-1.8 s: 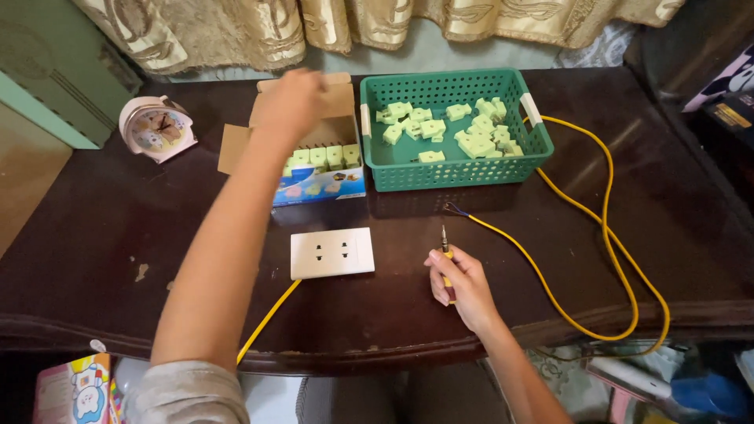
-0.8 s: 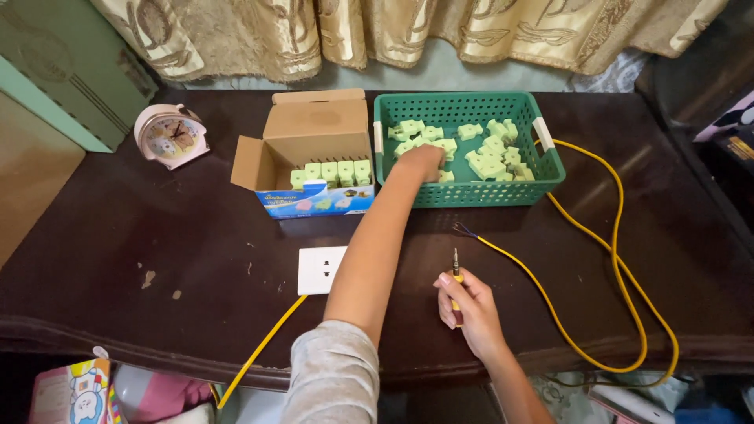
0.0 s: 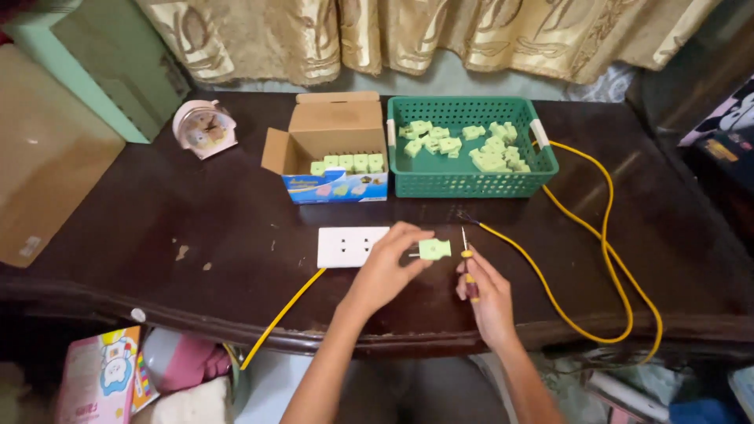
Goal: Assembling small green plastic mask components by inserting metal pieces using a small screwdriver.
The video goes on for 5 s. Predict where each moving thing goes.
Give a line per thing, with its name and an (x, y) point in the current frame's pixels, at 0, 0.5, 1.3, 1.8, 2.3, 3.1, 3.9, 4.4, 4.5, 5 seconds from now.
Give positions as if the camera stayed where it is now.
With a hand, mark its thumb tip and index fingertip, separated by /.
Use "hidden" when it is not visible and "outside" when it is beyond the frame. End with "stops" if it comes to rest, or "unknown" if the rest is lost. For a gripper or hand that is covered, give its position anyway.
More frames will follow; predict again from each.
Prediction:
yellow and maroon screwdriver: (468, 261) (483, 256) (477, 260) (450, 263) (433, 269) (433, 267) (431, 265) (431, 267) (431, 269) (437, 266)
light green plastic plug casing: (434, 249) (435, 289) (429, 289) (431, 289) (429, 288) (428, 287) (424, 277) (426, 286) stops
left hand: (429, 264)/(435, 237) (431, 293)/(434, 273) (430, 297)/(425, 273) (430, 296)/(426, 274) (430, 297)/(427, 276) (428, 295)/(427, 277) (425, 291)/(426, 273) (424, 295)/(428, 277) (423, 293)/(430, 278) (429, 300)/(426, 279)
right hand: (470, 264)/(466, 247) (493, 258)/(504, 237) (497, 248)/(500, 240) (452, 251)/(457, 241) (434, 265)/(421, 250) (443, 254)/(425, 248) (439, 255)/(430, 250) (441, 254)/(421, 241) (440, 249)/(420, 238) (436, 255)/(439, 247)

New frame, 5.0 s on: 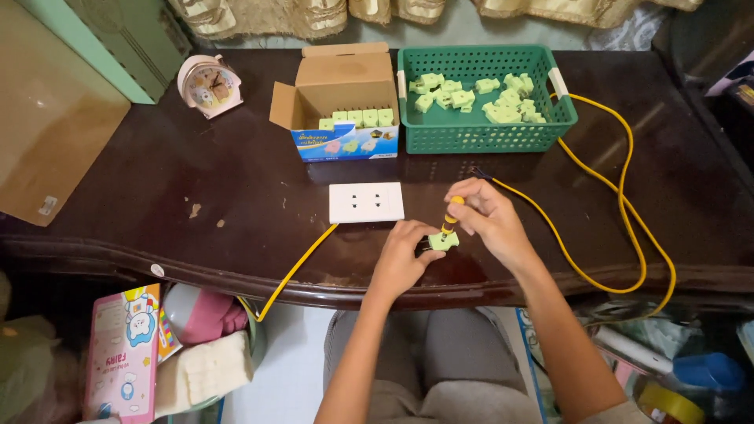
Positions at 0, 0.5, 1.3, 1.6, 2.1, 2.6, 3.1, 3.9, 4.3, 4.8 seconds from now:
right hand: (451, 207)/(453, 199) (456, 202)/(445, 185) (448, 207)/(444, 190) (462, 194)/(440, 191) (449, 206)/(448, 194) (450, 210)/(464, 201) (451, 210)/(459, 200) (467, 198)/(447, 189) (456, 205)/(459, 198) (451, 208)/(461, 199)

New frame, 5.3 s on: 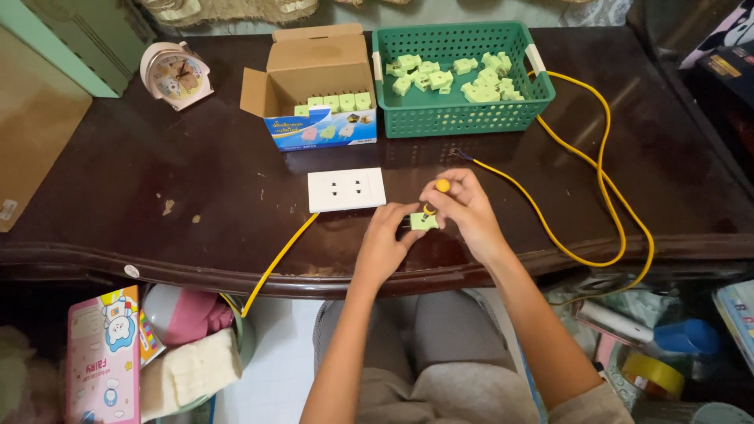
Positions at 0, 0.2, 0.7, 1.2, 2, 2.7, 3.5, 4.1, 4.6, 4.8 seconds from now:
yellow and maroon screwdriver: (432, 204) (435, 199) (440, 200) (450, 200) (458, 190) (464, 185) stops
light green plastic plug casing: (424, 220) (424, 220) (424, 220) (423, 243) (423, 223) (426, 219) (425, 207) (424, 220) stops
small metal screw: hidden hidden hidden (422, 225) (422, 195) (421, 191) stops
left hand: (422, 233)/(418, 206) (422, 232)/(417, 206) (422, 232)/(417, 205) (421, 256)/(405, 206) (436, 236)/(420, 206) (448, 223)/(424, 194) (430, 218)/(421, 196) (431, 222)/(423, 205) (403, 209)/(398, 208) (409, 206)/(403, 208)
right hand: (432, 192)/(438, 177) (445, 180)/(437, 175) (441, 184)/(443, 175) (463, 178)/(463, 173) (479, 181)/(481, 178) (480, 186)/(486, 187) (470, 198)/(479, 184) (471, 198)/(482, 177) (468, 187)/(457, 180) (469, 186)/(457, 180)

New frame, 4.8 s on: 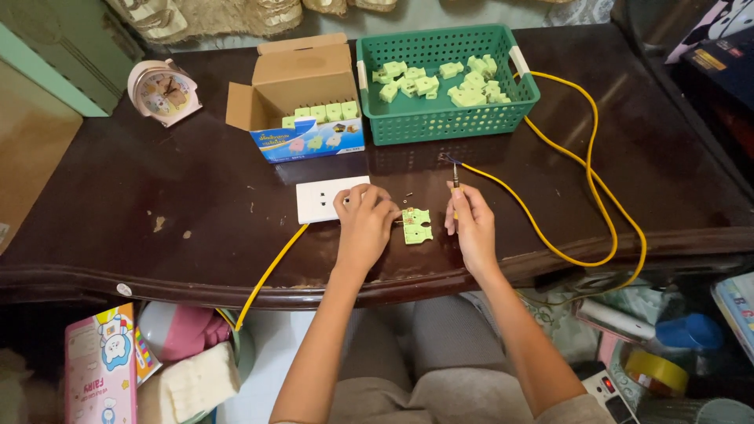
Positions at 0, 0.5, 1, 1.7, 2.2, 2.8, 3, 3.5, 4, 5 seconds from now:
yellow and maroon screwdriver: (457, 194) (437, 209) (431, 210) (430, 218) (433, 216) (429, 216) (432, 219) (438, 218) (431, 212) (433, 212)
metal plug pin: (402, 220) (401, 193) (400, 195) (400, 201) (401, 203) stops
left hand: (399, 214)/(393, 216) (396, 202)/(396, 200) (398, 205)/(395, 195) (401, 209)/(399, 198) (402, 212)/(400, 201) (400, 211)/(397, 202) (401, 214)/(399, 204) (406, 225)/(406, 211) (401, 217)/(400, 207) (400, 217)/(399, 208)
right hand: (458, 191)/(446, 185) (427, 209)/(422, 204) (421, 212)/(420, 205) (420, 221)/(430, 212) (420, 219)/(431, 217) (417, 222)/(427, 214) (420, 225)/(431, 215) (427, 220)/(434, 212) (421, 217)/(426, 208) (423, 215)/(431, 214)

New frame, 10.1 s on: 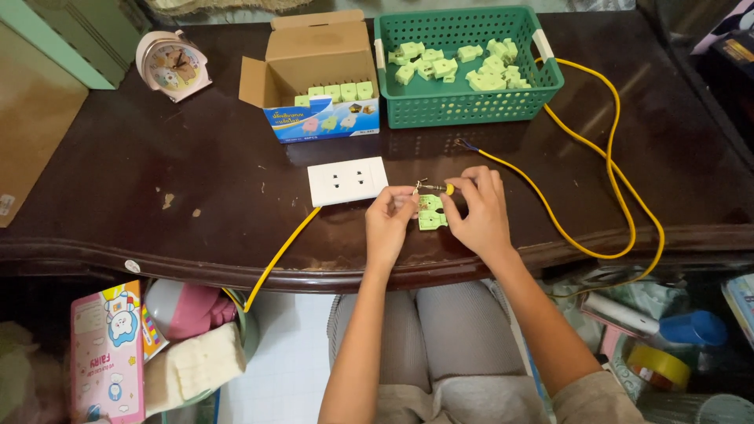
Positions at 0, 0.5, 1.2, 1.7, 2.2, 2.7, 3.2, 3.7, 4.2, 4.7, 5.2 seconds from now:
metal plug pin: (417, 188) (416, 187) (415, 188) (416, 187) (414, 187) (401, 198) hidden hidden hidden hidden hidden
metal plug pin: hidden hidden hidden hidden hidden (418, 206) (419, 205) (417, 183) stops
left hand: (417, 201)/(415, 191) (417, 199)/(415, 190) (416, 200)/(414, 190) (417, 198)/(415, 189) (415, 200)/(413, 189) (394, 205)/(396, 201) (414, 208)/(410, 210) (409, 191)/(410, 195) (416, 188)/(414, 177) (417, 192)/(414, 180) (419, 199)/(417, 185)

